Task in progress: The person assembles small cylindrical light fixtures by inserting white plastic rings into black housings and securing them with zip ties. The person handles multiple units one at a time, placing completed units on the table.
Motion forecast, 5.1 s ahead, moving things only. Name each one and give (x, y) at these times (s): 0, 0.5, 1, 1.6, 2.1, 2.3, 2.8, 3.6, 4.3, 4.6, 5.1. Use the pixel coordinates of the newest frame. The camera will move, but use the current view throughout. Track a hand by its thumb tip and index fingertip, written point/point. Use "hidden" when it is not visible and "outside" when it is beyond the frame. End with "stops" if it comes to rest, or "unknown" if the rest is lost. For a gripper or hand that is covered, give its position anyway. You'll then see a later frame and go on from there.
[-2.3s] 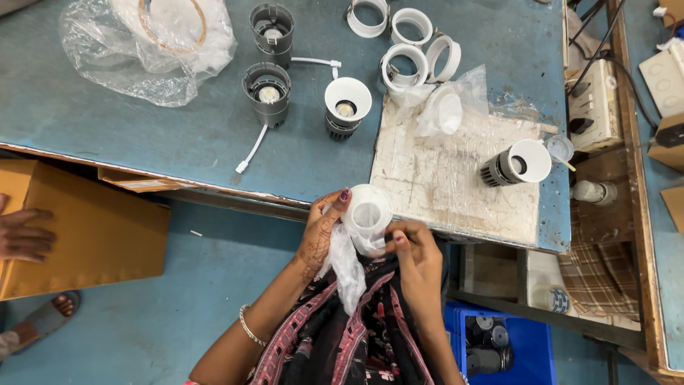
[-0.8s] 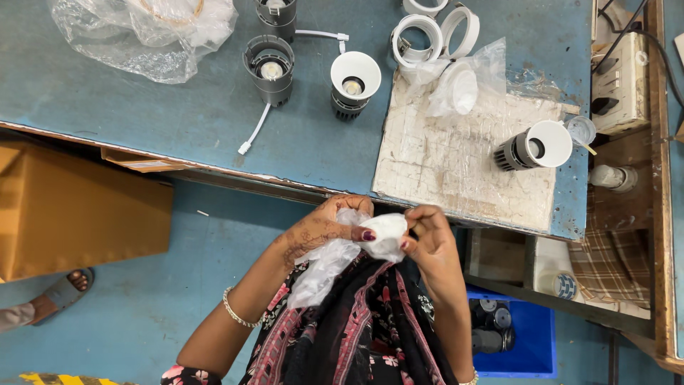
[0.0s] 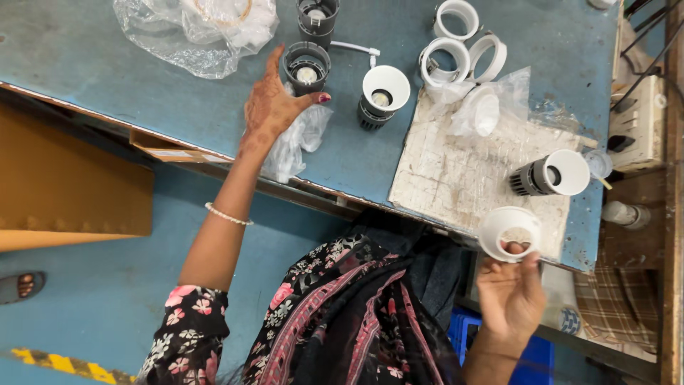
white reflector cone: (509, 233) (489, 224) (485, 219) (490, 182) (468, 172) (463, 172) (467, 175) (460, 180) (462, 182) (459, 184) (465, 185)
dark cylindrical light housing: (307, 70) (383, 161) (443, 176) (442, 175) (439, 189) stops
small clear plastic wrapper: (294, 141) (347, 222) (381, 227) (382, 222) (393, 241) (375, 223) (405, 236) stops
left hand: (326, 102)/(278, 49) (391, 195)/(382, 157) (434, 210)/(426, 144) (432, 210)/(432, 141) (437, 228)/(421, 174) (424, 219)/(441, 157) (446, 217)/(428, 174) (448, 218)/(429, 175) stops
right hand: (537, 258)/(525, 249) (514, 242)/(509, 230) (498, 240)/(494, 227) (493, 207)/(499, 192) (476, 200)/(476, 189) (476, 199)/(475, 187) (463, 203)/(467, 190) (460, 208)/(456, 195) (457, 211)/(457, 198) (446, 215)/(453, 154) (452, 217)/(458, 155)

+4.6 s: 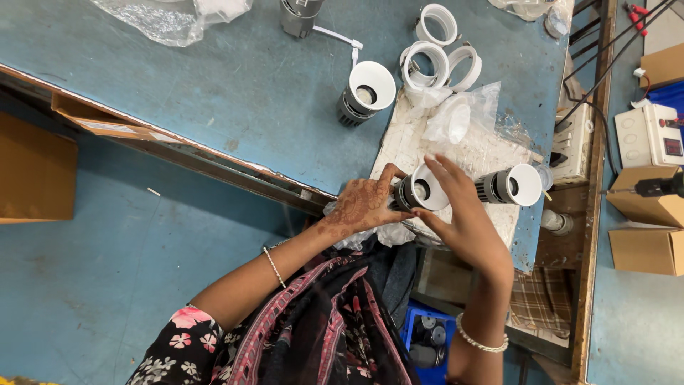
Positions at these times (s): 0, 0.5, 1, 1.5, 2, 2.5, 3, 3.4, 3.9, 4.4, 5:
white reflector cone: (430, 187) (434, 189) (433, 189) (430, 190) (430, 192) (425, 184) (414, 179) (409, 179) hidden hidden (445, 182)
small clear plastic wrapper: (372, 235) (373, 235) (371, 237) (371, 239) (360, 230) (358, 234) (367, 217) (368, 208) (359, 213) (364, 219) (359, 232)
left hand: (416, 218)/(398, 176) (416, 218)/(398, 177) (414, 219)/(397, 177) (409, 221)/(395, 179) (405, 219)/(408, 166) (402, 220)/(402, 177) (406, 211)/(409, 163) (410, 204)/(406, 173) (407, 204)/(404, 182) (412, 209)/(411, 175) (401, 216)/(399, 170)
right hand: (414, 216)/(427, 158) (420, 218)/(430, 159) (419, 220)/(428, 159) (420, 219)/(424, 158) (404, 204)/(426, 157) (402, 196)/(409, 165) (405, 173)/(413, 145) (404, 168)/(400, 145) (403, 166)/(398, 144) (400, 164)/(394, 140) (403, 172)/(413, 153)

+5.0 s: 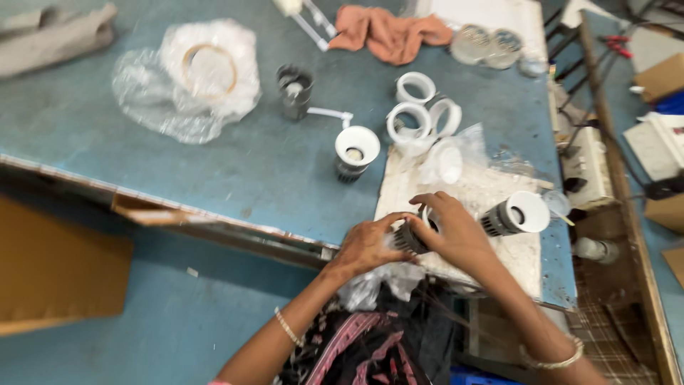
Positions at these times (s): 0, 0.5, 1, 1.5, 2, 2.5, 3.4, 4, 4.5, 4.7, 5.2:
white reflector cone: (430, 219) (519, 112) (519, 125) (519, 125) (519, 125) (519, 125) (519, 125) hidden hidden hidden hidden
dark cylindrical light housing: (413, 234) (503, 135) (500, 140) (500, 140) (500, 140) (500, 140) (500, 140) hidden hidden hidden hidden
small clear plastic wrapper: (377, 286) (372, 283) (374, 287) (375, 286) (333, 323) (313, 323) (325, 315) (311, 302) (256, 168) (271, 146) (284, 244)
white reflector cone: (444, 161) (444, 161) (442, 164) (441, 229) (398, 272) (385, 278) (381, 268) (363, 289) (445, 275) (436, 261) (464, 262)
small clear plastic wrapper: hidden (437, 170) (436, 171) (441, 239) (388, 315) (371, 319) (367, 302) (348, 265) (269, 162) (283, 142) (314, 232)
dark cylindrical light housing: (295, 91) (295, 91) (295, 91) (295, 91) (295, 91) (295, 91) (295, 91) (295, 91) (295, 91) (292, 89) (326, 146)
left hand: (415, 263)/(407, 219) (405, 246)/(399, 243) (405, 247)/(397, 249) (399, 240)/(405, 227) (390, 284)/(392, 279) (370, 286)/(375, 277) (364, 248)/(371, 266) (340, 221)/(343, 238) (293, 122)/(260, 94) (309, 116)/(289, 83) (330, 195)/(300, 162)
right hand: (406, 219)/(413, 201) (495, 107)/(512, 103) (436, 164)/(457, 163) (455, 254)/(449, 237) (421, 288)/(422, 289) (407, 284)/(408, 289) (385, 300)/(391, 281) (368, 314)/(369, 301) (461, 285)/(458, 266) (458, 276)/(452, 258) (482, 289)/(472, 268)

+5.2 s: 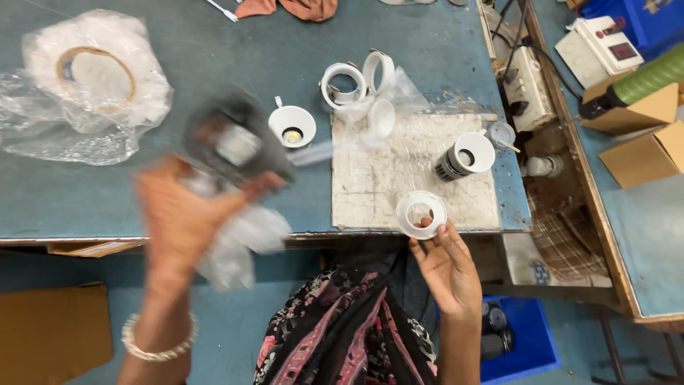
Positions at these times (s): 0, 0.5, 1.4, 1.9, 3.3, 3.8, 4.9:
small clear plastic wrapper: (237, 246) (333, 263) (315, 261) (316, 261) (335, 261) (340, 260) (341, 259)
white reflector cone: (421, 214) (457, 225) (430, 215) (416, 211) (381, 180) (382, 183) (381, 188)
small clear plastic wrapper: (256, 232) (346, 256) (330, 254) (332, 256) (351, 254) (357, 253) (358, 250)
dark cylindrical light housing: (235, 141) (368, 196) (367, 196) (366, 198) stops
left hand: (270, 184)/(231, 155) (375, 229)/(350, 187) (363, 230)/(353, 187) (362, 229)/(356, 189) (378, 227)/(363, 185) (382, 223)/(364, 183) (385, 225)/(367, 182)
right hand: (446, 230)/(435, 213) (481, 243)/(477, 230) (456, 208)/(445, 207) (451, 212)/(435, 216) (390, 207)/(377, 191) (385, 211)/(375, 197) (378, 214)/(372, 164)

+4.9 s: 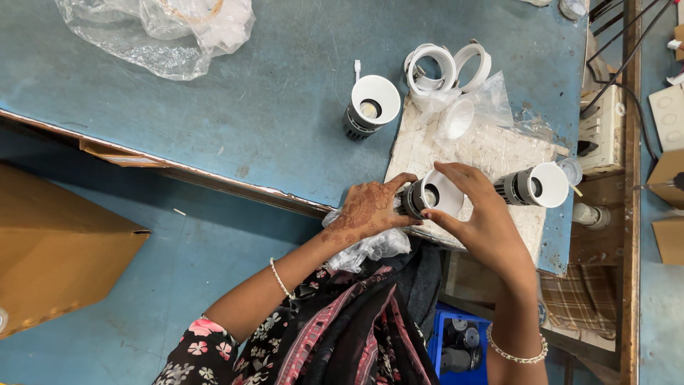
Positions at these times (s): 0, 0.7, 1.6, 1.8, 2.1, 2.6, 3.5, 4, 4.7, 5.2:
small clear plastic wrapper: (366, 246) (366, 247) (358, 244) (357, 238) (337, 196) (284, 133) (301, 81) hidden hidden hidden
small clear plastic wrapper: (385, 243) (384, 243) (376, 242) (371, 231) (339, 187) (285, 129) (302, 70) hidden hidden hidden
large clear bag of wrappers: (156, 32) (156, 32) (156, 32) (156, 32) (156, 32) (156, 32) outside (225, 111) (201, 63) (197, 57)
roll of clear tape: (188, 5) (188, 5) (188, 5) (188, 5) (188, 5) (188, 5) (297, 38) stops
left hand: (422, 227)/(415, 178) (422, 226)/(412, 181) (409, 218)/(404, 176) (382, 179)/(380, 172) (329, 176)/(352, 172) (273, 153)/(205, 103) outside (268, 190)/(268, 175) (218, 133)/(229, 94) (235, 125)/(243, 101)
right hand: (427, 218)/(437, 165) (426, 218)/(439, 165) (414, 204)/(437, 163) (397, 238)/(441, 194) (317, 221)/(320, 190) (278, 110)/(278, 107) (296, 62)/(309, 38) (166, 121)/(154, 72) (262, 158)/(266, 142) (231, 142)/(214, 103)

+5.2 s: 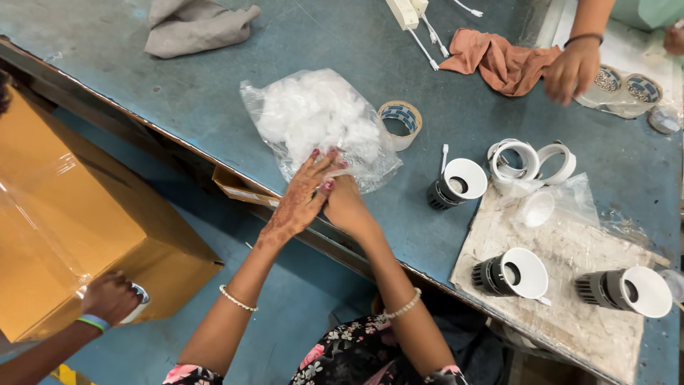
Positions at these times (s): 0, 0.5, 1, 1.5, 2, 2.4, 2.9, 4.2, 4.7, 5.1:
white reflector cone: (525, 273) (525, 273) (525, 273) (530, 285) (606, 317) (580, 304) (544, 286) (502, 273) (480, 251) (466, 274)
dark cylindrical light housing: (493, 275) (493, 275) (493, 275) (499, 282) (554, 293) (600, 287) (505, 268) (479, 269) (470, 248) (470, 248)
large clear bag of wrappers: (321, 128) (319, 134) (305, 128) stops
roll of clear tape: (399, 124) (404, 118) (364, 162) stops
white trim ring with clips: (514, 161) (514, 161) (514, 161) (503, 160) (516, 120) (481, 239) (477, 251) (474, 265) (473, 250) (464, 267)
left hand: (336, 182)/(344, 165) (340, 188)/(350, 169) (345, 181)/(327, 150) (495, 148)/(497, 136) (513, 103)/(508, 96) (475, 210)/(484, 211) (478, 231)/(486, 228) (464, 296)/(482, 239) (460, 271)/(477, 221) (441, 277)/(433, 267)
right hand: (323, 196)/(319, 163) (387, 132)/(409, 124) (369, 215)/(400, 173) (494, 274)/(532, 260) (588, 306)/(585, 285) (648, 314)/(617, 274) (497, 269)/(539, 247) (499, 302)/(491, 243) (496, 261)/(502, 256) (475, 289)/(490, 285)

